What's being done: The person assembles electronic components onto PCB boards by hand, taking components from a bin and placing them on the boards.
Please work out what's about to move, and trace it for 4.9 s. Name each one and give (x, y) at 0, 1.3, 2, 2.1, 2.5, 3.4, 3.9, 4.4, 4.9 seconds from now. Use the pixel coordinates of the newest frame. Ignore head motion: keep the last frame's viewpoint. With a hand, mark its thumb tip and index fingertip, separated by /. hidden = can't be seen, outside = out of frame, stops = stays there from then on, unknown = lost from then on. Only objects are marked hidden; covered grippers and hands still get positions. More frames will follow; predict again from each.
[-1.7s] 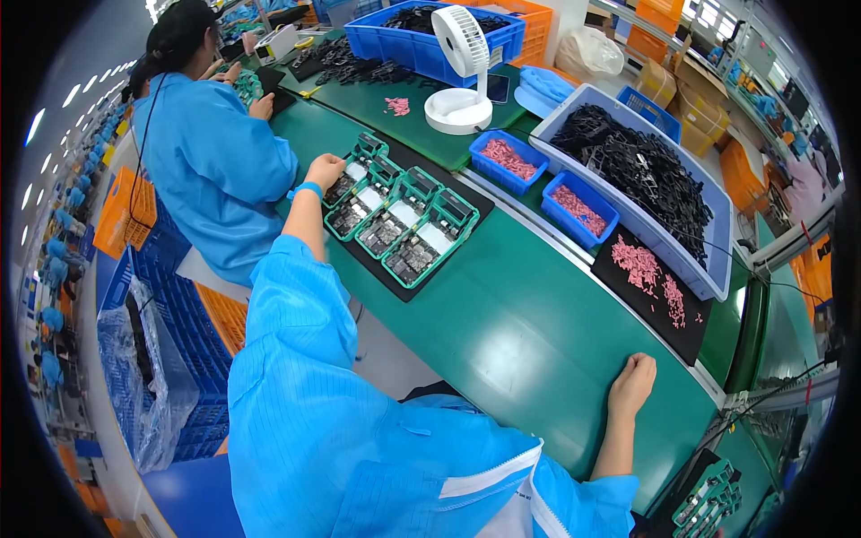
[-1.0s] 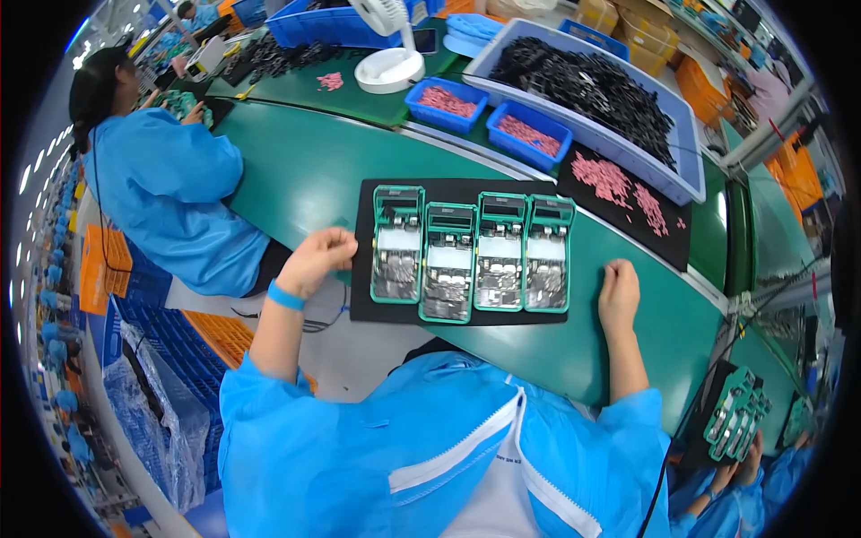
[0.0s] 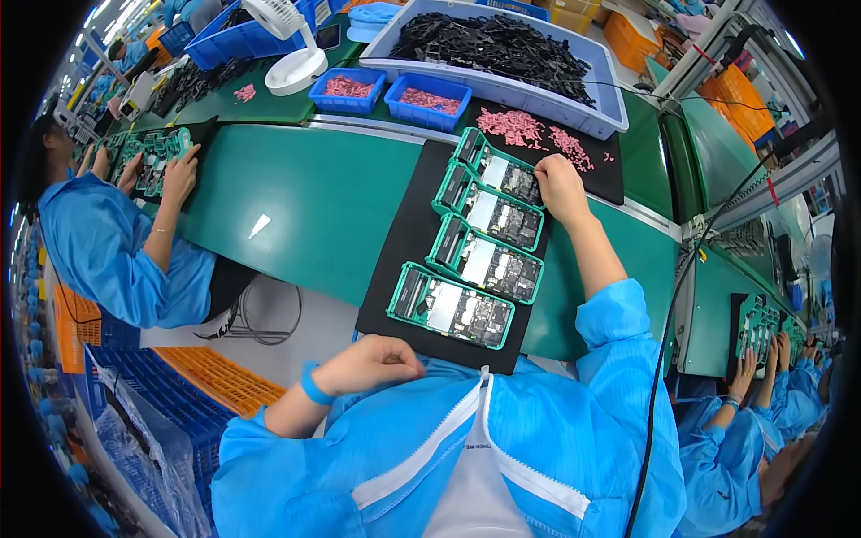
left hand: (414, 371)/(415, 371) (512, 209)/(514, 205) (506, 223)/(502, 221) (505, 219)/(500, 217) (555, 144)/(556, 141) (540, 192)/(537, 189) (516, 258)/(511, 253) (511, 266)/(507, 263) (486, 180)/(488, 175)
right hand: (539, 174)/(541, 171) (587, 182)/(583, 173) (584, 175)/(587, 175) (583, 174)/(587, 176) (583, 172)/(586, 174) (586, 173)/(588, 174) (554, 231)/(555, 231) (550, 241)/(550, 237) (551, 263)/(553, 261)

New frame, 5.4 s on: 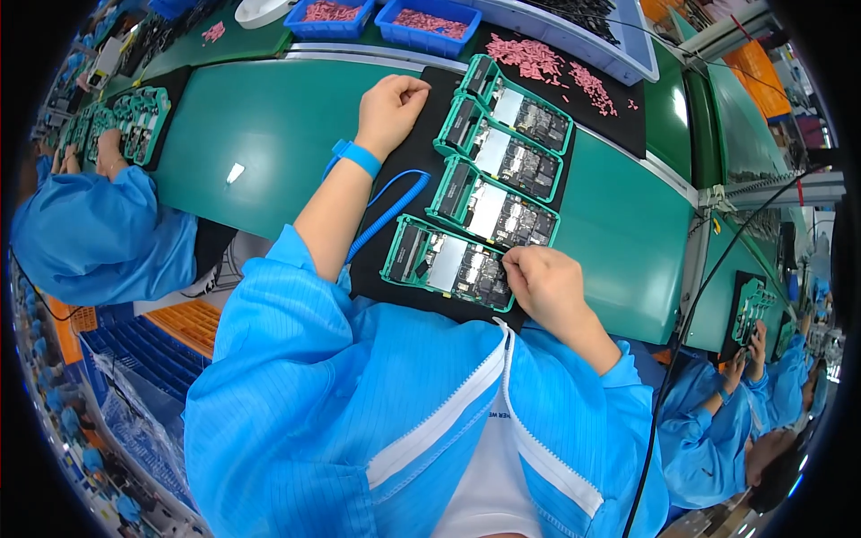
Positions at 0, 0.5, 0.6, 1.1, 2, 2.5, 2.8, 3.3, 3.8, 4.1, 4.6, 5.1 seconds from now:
black tray with four green PCB fixtures: (474, 195) (474, 195) (474, 195) (474, 195) (477, 188) (494, 198) (538, 232) (584, 259) (577, 248) (556, 229) stops
left hand: (424, 93)/(425, 88) (425, 96)/(427, 91) (425, 96)/(428, 90) (425, 96)/(427, 91) (423, 91)/(424, 85) (389, 90)/(391, 88) (324, 122)/(326, 119) (303, 117)/(305, 113) (312, 81)/(318, 75) (396, 82)/(397, 81) (453, 91)/(449, 89) (413, 113)/(411, 112)
right hand: (512, 266)/(514, 263) (513, 272)/(516, 269) (512, 273)/(515, 270) (524, 277)/(519, 253) (567, 127)/(574, 134) (593, 166)/(603, 163) (643, 253)/(659, 258) (654, 319)/(659, 343) (613, 280)/(640, 308) (459, 188)/(483, 172) (470, 99)/(475, 100) (462, 95)/(468, 100)

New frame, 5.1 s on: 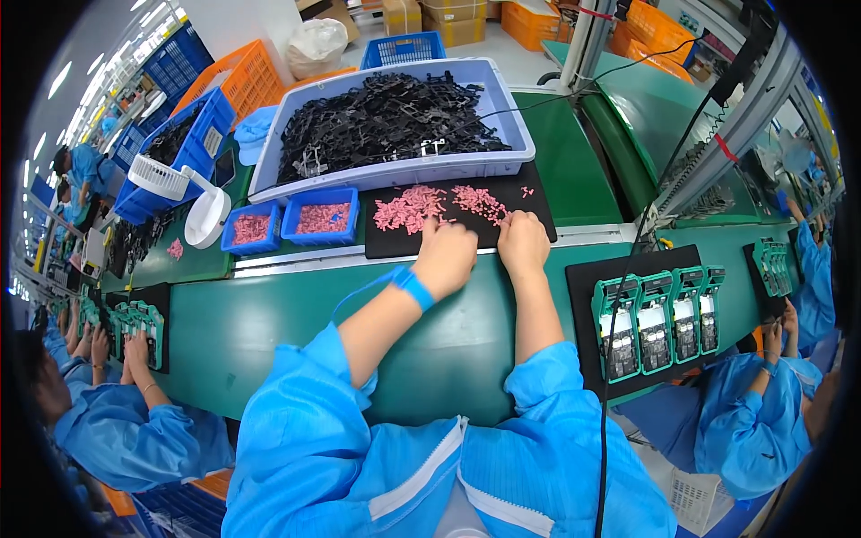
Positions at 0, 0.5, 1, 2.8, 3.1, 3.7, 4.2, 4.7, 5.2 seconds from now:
black tray with four green PCB fixtures: (140, 328) (140, 328) (140, 328) (140, 328) (140, 328) (140, 328) (140, 328) (204, 339) (212, 339)
left hand: (465, 259)/(462, 258) (359, 385)/(357, 386) (363, 388)/(362, 388) (419, 289)/(419, 290) (418, 289)/(418, 290) (421, 289)/(420, 289) (300, 349)/(298, 345) (147, 330)/(149, 332) (163, 328)/(164, 329)
right hand: (502, 222)/(509, 224) (504, 219)/(510, 220) (497, 235)/(502, 234) (439, 283)/(439, 285) (442, 277)/(444, 281) (445, 272)/(446, 276) (448, 266)/(448, 271) (443, 271)/(446, 274) (437, 273)/(442, 275)

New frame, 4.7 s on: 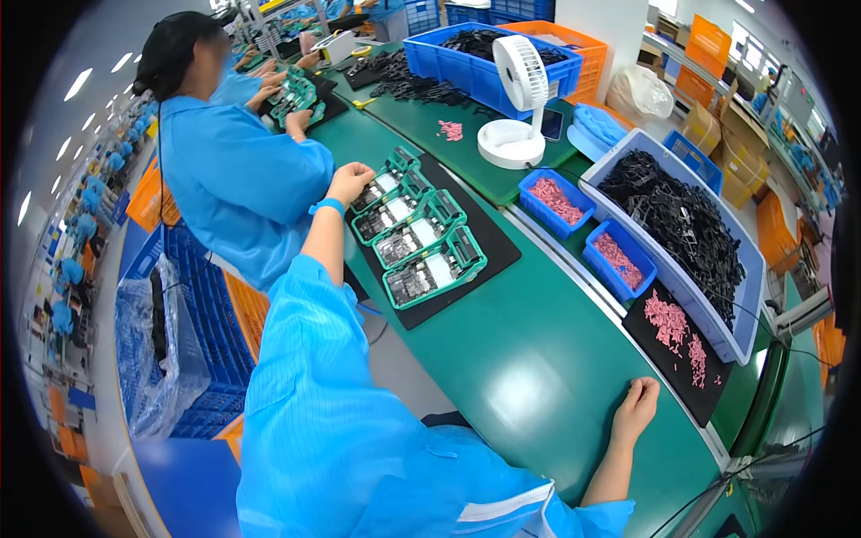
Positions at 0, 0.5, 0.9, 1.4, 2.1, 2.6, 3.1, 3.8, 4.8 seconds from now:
black tray with four green PCB fixtures: (420, 235) (424, 241) (479, 311) (542, 403) (557, 400) stops
left hand: (373, 175)/(371, 177) (388, 188)/(385, 189) (413, 258)/(411, 260) (453, 436)/(457, 434) (454, 465)/(452, 465) (489, 452)/(486, 450) (613, 388)/(612, 386) (600, 396)/(599, 393) (691, 363)/(693, 360)
right hand: (640, 381)/(638, 384) (636, 378)/(636, 382) (631, 373)/(631, 376) (640, 346)/(641, 343) (647, 367)/(648, 367) (644, 378)/(644, 372) (644, 384)/(644, 371) (642, 382)/(645, 370) (652, 397)/(655, 397)

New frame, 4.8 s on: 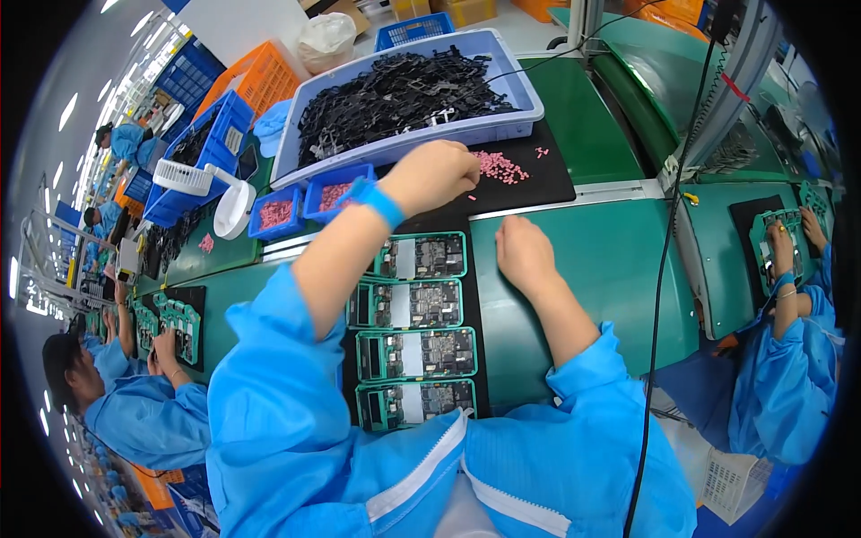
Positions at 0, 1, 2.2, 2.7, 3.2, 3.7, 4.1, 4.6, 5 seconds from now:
left hand: (470, 187)/(470, 183) (488, 186)/(487, 185) (449, 330)/(446, 330) (447, 338)/(448, 335) (445, 337)/(445, 335) (407, 277)/(412, 273) (405, 226)/(409, 225) (480, 179)/(476, 174) (474, 186)/(472, 181)
right hand: (504, 236)/(508, 233) (512, 242)/(513, 237) (520, 245)/(519, 240) (467, 379)/(469, 377) (473, 383)/(474, 379) (479, 394)/(463, 381) (480, 387)/(467, 375) (485, 198)/(493, 194) (486, 232)/(493, 231)

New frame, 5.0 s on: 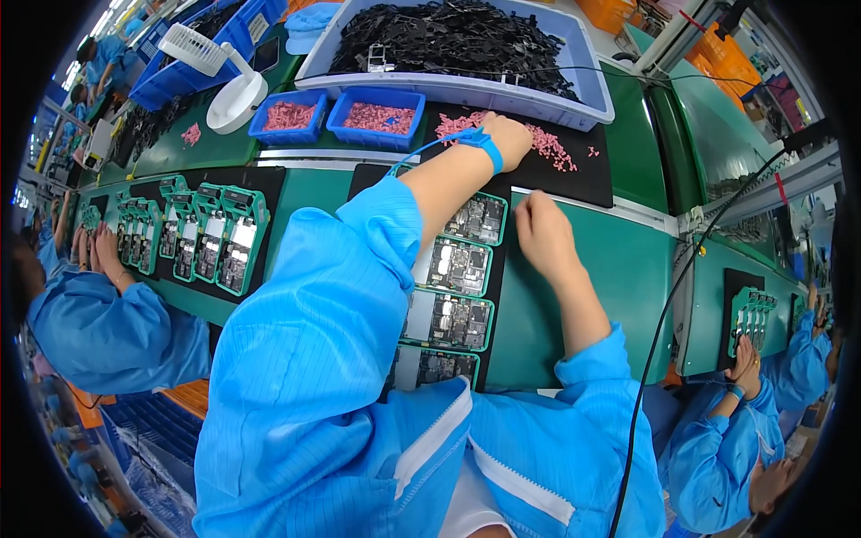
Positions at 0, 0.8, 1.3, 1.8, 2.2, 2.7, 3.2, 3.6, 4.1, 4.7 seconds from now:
black tray with four green PCB fixtures: (444, 289) (444, 289) (444, 289) (444, 289) (423, 291) (431, 279) (499, 297) (515, 306) stops
left hand: (512, 157)/(510, 150) (463, 216)/(463, 214) (463, 220)/(468, 219) (462, 230)/(475, 225) (406, 201)/(419, 186) (343, 269)/(340, 251) (247, 245)/(249, 236) (252, 175)/(251, 168) (410, 146)/(411, 142) (177, 261)/(174, 253)
right hand: (520, 209)/(526, 210) (507, 265)/(510, 261) (510, 262)/(514, 260) (515, 193)/(513, 200) (507, 175)/(505, 182) (534, 182)/(526, 178) (665, 358)/(660, 349) (648, 370)/(648, 370) (391, 303)/(392, 302) (257, 221)/(259, 222)

